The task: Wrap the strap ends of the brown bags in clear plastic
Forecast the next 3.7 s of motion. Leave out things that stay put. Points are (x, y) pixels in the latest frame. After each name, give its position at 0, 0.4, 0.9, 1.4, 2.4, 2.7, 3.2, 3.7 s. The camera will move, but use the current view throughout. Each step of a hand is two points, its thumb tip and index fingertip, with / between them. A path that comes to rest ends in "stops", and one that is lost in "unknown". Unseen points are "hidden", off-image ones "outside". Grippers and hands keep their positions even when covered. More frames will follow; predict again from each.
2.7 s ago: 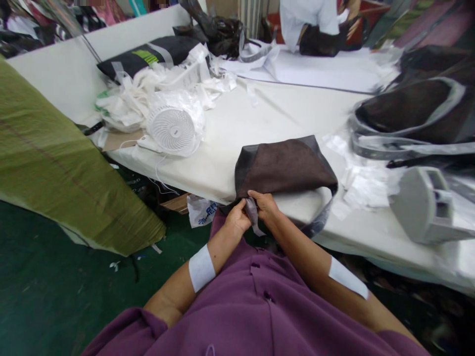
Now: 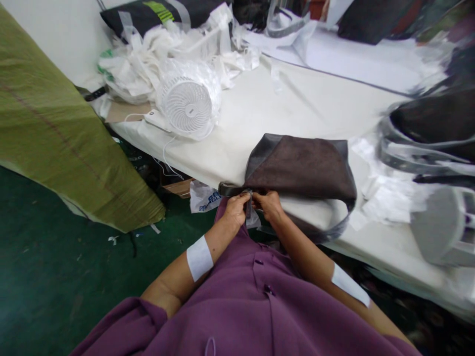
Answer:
small clear plastic sleeve: (251, 211) (248, 210) (244, 203) (246, 204) (250, 204) (250, 202) (251, 210) (245, 212)
left hand: (253, 195)/(249, 194) (252, 194)/(248, 191) (251, 200)/(248, 197) (251, 204)/(251, 199) (254, 215)/(248, 194) (253, 216)/(258, 196) (254, 217)/(256, 208) (255, 197)/(249, 197)

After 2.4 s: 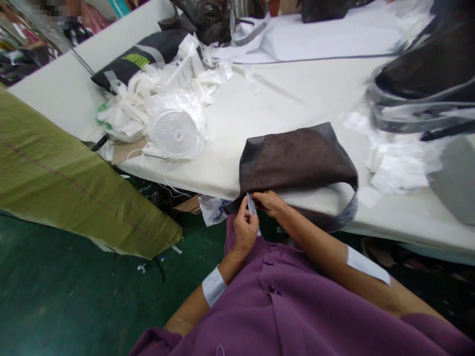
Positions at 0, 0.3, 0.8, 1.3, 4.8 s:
brown bag with plastic-wrapped strap: (297, 159) (297, 159) (298, 160) (285, 163) (296, 163)
small clear plastic sleeve: (251, 207) (251, 205) (253, 212) (248, 216) (252, 206)
left hand: (257, 216)/(247, 198) (257, 218)/(256, 198) (257, 218)/(257, 210) (254, 199)/(249, 200) (252, 189)/(247, 193)
right hand: (250, 197)/(253, 197) (251, 198)/(254, 196) (248, 198)/(252, 196) (246, 196)/(251, 194) (384, 214)/(383, 210)

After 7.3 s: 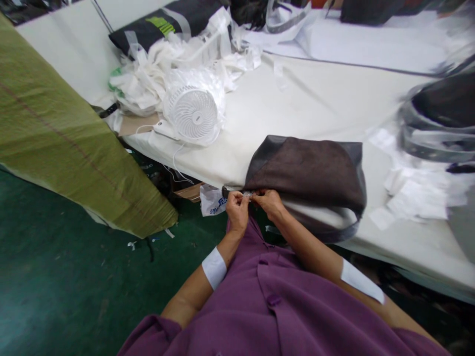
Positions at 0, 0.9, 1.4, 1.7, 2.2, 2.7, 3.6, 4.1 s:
small clear plastic sleeve: (246, 199) (248, 208) (248, 209) (251, 209) (249, 209) (250, 210) (261, 214) (261, 209)
left hand: (247, 196)/(243, 198) (254, 197)/(249, 200) (254, 197)/(248, 200) (257, 199)/(254, 201) (255, 201)/(253, 202) (257, 201)/(254, 201) (252, 205)/(254, 200) (253, 203)/(250, 206)
right hand: (248, 196)/(252, 198) (253, 198)/(252, 199) stops

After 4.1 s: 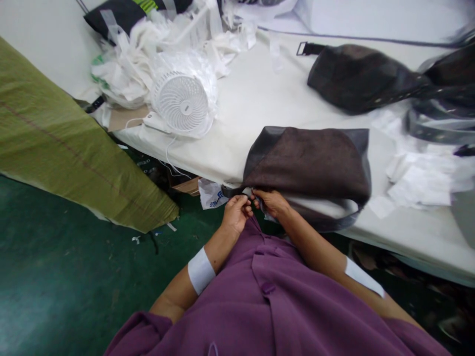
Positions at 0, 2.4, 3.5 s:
small clear plastic sleeve: (256, 202) (258, 211) (258, 206)

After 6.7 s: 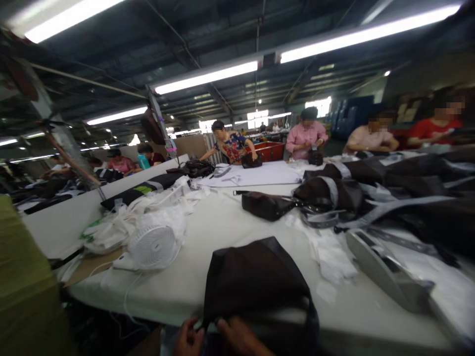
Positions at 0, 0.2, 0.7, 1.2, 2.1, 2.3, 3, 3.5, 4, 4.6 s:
brown bag with plastic-wrapped strap: (252, 282) (252, 275) (259, 265) (260, 265) (253, 252) (253, 246) (291, 217) (301, 200) (307, 190) (306, 194)
brown bag with buckle strap: (266, 206) (266, 206) (266, 206) (266, 206) (266, 206) (266, 206) (266, 206) (266, 206) (266, 206) (256, 202)
left hand: (201, 323)/(199, 318) (207, 318)/(205, 321) (213, 288)/(211, 299) (211, 305)/(207, 289) (232, 274)/(231, 268) (234, 273)/(231, 264) (218, 276)/(215, 267) (218, 278)/(215, 267) (218, 280)/(216, 268) (216, 274)/(214, 263)
right hand: (217, 316)/(212, 322) (237, 332)/(230, 325) outside (263, 325)/(252, 324) (243, 304)/(237, 269) (247, 285)/(238, 266) (293, 162)/(299, 165) unknown

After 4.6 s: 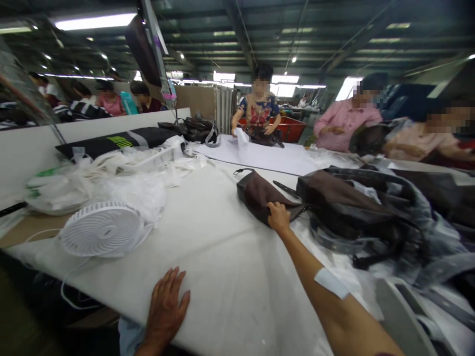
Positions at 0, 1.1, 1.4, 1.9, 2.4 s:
brown bag with buckle strap: (261, 198) (237, 247) (236, 242) (240, 229) (243, 237)
left hand: (185, 290)/(185, 273) (174, 290)/(169, 283) (189, 274)/(183, 272) (194, 263)/(189, 247) (198, 265)/(197, 271)
right hand: (271, 216)/(268, 208) (245, 329)/(242, 306) (248, 337)/(251, 314) (241, 306)/(247, 293) (240, 312)/(240, 299)

